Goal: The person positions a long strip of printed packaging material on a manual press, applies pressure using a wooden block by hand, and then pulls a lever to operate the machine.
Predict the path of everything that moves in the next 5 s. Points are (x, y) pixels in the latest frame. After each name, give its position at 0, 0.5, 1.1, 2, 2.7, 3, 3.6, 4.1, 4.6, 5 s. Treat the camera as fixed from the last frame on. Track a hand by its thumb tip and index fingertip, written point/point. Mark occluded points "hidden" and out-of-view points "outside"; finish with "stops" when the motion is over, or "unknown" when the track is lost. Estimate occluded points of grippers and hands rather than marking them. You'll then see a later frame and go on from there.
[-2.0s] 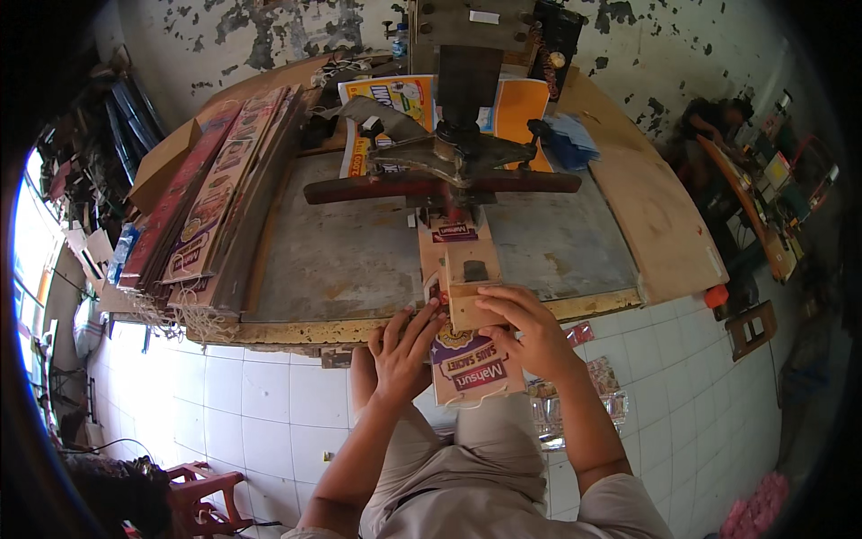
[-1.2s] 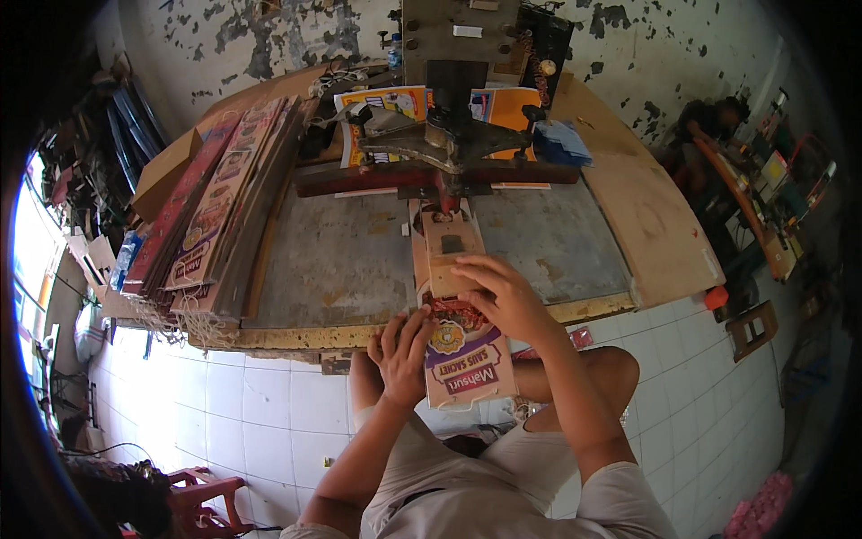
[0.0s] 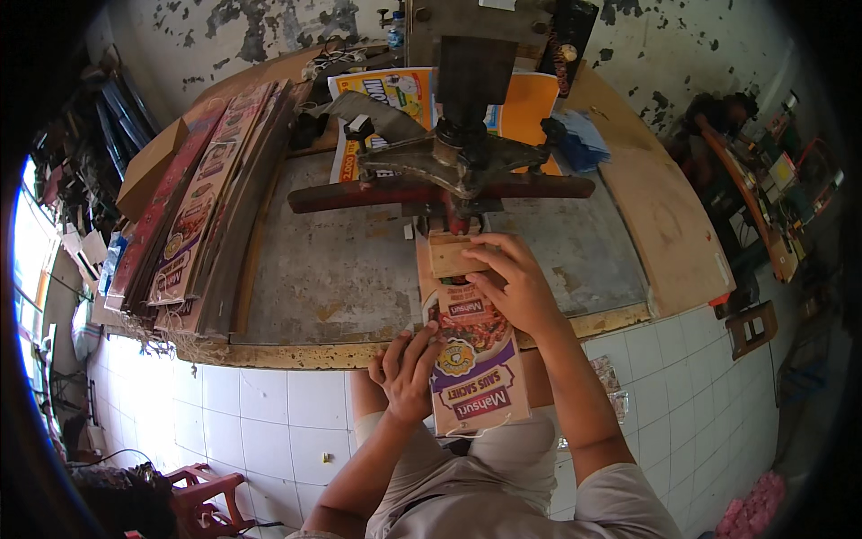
wooden block with dark pad: (451, 252) (453, 254) (453, 253) (458, 252) (456, 256) (511, 297) (610, 274) stops
left hand: (443, 361)/(436, 339) (441, 359)/(436, 340) (437, 358)/(431, 341) (444, 372)/(441, 337) (439, 365)/(437, 332) (427, 368)/(424, 340) stops
right hand: (475, 279)/(467, 254) (488, 263)/(487, 244) (495, 266)/(489, 239) (478, 275)/(480, 242) (480, 286)/(478, 258) (524, 346)/(536, 317) (556, 333)/(569, 309) (522, 349)/(534, 323) stops

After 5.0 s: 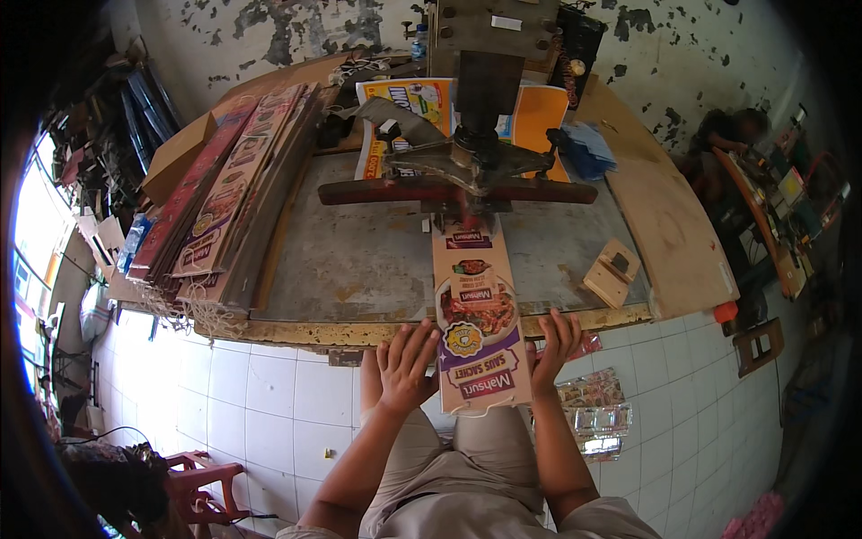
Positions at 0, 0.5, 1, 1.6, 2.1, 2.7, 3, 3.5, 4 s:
long printed Mahsuri packaging strip: (478, 310) (478, 310) (478, 310) (478, 310) (478, 310) (478, 310) (478, 310) (474, 292) (477, 287)
left hand: (438, 357)/(434, 332) (437, 358)/(434, 331) (437, 357)/(434, 331) (435, 356)/(434, 330) (438, 357)/(436, 330) (439, 355)/(435, 329) (435, 356)/(436, 327) (405, 227)/(410, 211) (434, 175)/(434, 159)
right hand: (529, 343)/(541, 319) (529, 344)/(541, 319) (530, 343)/(542, 318) (529, 342)/(543, 318) (529, 342)/(542, 319) (529, 341)/(543, 316) (549, 365)/(555, 328) (489, 402)/(498, 371) (490, 410)/(501, 381)

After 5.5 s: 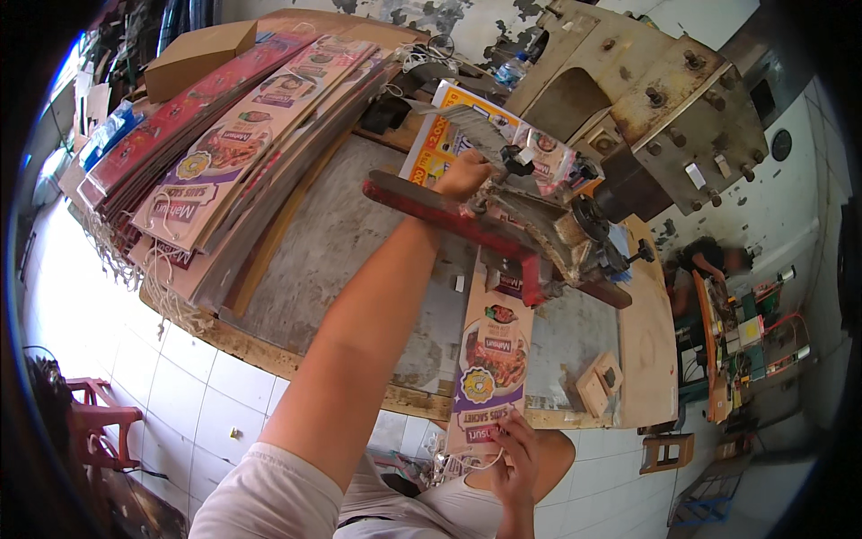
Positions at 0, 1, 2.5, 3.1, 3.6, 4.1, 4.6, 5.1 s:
wooden block with dark pad: (601, 383) (601, 383) (601, 383) (601, 383) (601, 383) (601, 383) (601, 382) (573, 374)
long printed Mahsuri packaging strip: (497, 337) (491, 324) (477, 337) stops
left hand: (494, 173)/(500, 174) (502, 159)/(511, 144) (446, 377)/(461, 327) (442, 381)/(460, 326) (445, 383)/(454, 328) (440, 381)/(455, 326) stops
right hand: (480, 451)/(491, 435) (490, 426)/(494, 403) (479, 407)/(485, 373) (497, 380)/(513, 346) (497, 382)/(512, 347) (496, 379)/(512, 346) (577, 395)/(597, 381) (550, 403)/(563, 389)

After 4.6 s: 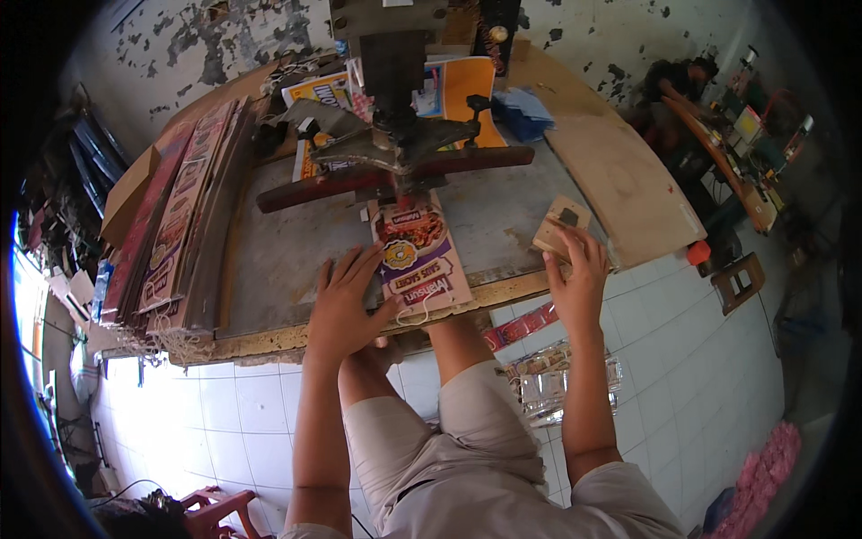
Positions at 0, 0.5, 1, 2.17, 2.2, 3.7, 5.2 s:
wooden block with dark pad: (562, 229) (518, 235) (491, 249) stops
right hand: (548, 254)/(559, 231) (519, 274)/(518, 255) (558, 293)/(561, 265) (512, 238)/(503, 202) (511, 239)/(504, 202) (491, 249)/(485, 213) (491, 248)/(485, 200)

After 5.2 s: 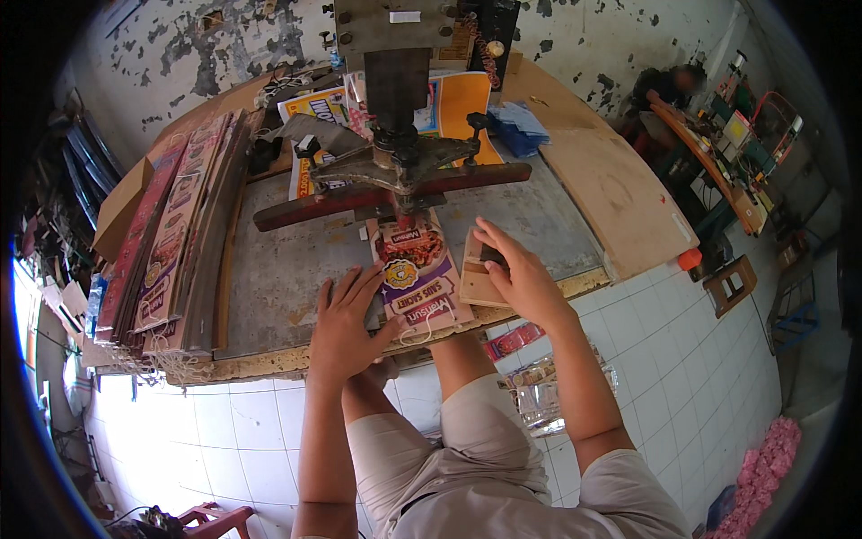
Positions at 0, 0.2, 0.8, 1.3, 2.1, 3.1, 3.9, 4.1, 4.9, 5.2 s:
wooden block with dark pad: (485, 268) (486, 267) (485, 267) (486, 265) (488, 268) (488, 267) (430, 283) (414, 250) (408, 250) (407, 250)
long printed Mahsuri packaging strip: (418, 271) (418, 271) (417, 271) (416, 269) (418, 271) (417, 269) (408, 249) (409, 282) stops
right hand: (490, 266)/(484, 218) (490, 265)/(482, 224) (490, 264)/(480, 226) (476, 292)/(470, 260) (482, 287)/(502, 235) (480, 308)/(483, 273) (449, 331)/(438, 296) (432, 292)/(419, 265) (422, 273)/(414, 250) (425, 274)/(415, 249)

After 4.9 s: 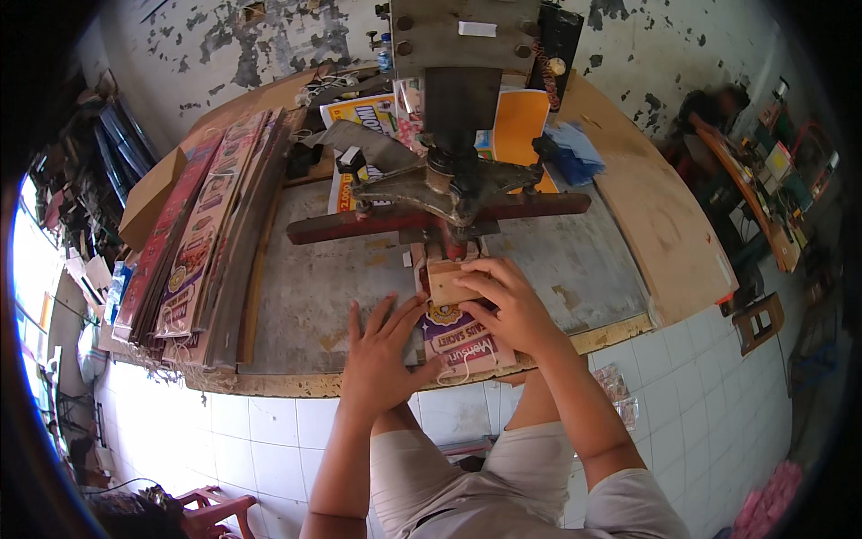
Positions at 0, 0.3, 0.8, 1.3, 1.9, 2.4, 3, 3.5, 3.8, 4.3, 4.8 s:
wooden block with dark pad: (453, 279) (452, 278) (455, 276) (455, 276) (455, 276) (457, 274) (590, 286) (605, 283) stops
left hand: (440, 361)/(421, 308) (442, 361)/(422, 308) (438, 360)/(421, 304) (435, 359)/(419, 306) (436, 359)/(421, 304) (441, 355)/(425, 304) (416, 386)/(393, 360) (413, 388)/(390, 370) stops
right hand: (466, 306)/(461, 282) (469, 306)/(461, 280) (504, 275)/(502, 262) (495, 287)/(487, 263) (495, 284)/(487, 259) (473, 298)/(478, 278) (588, 327)/(604, 314) (540, 361)/(553, 334) (537, 367)/(548, 338) stops

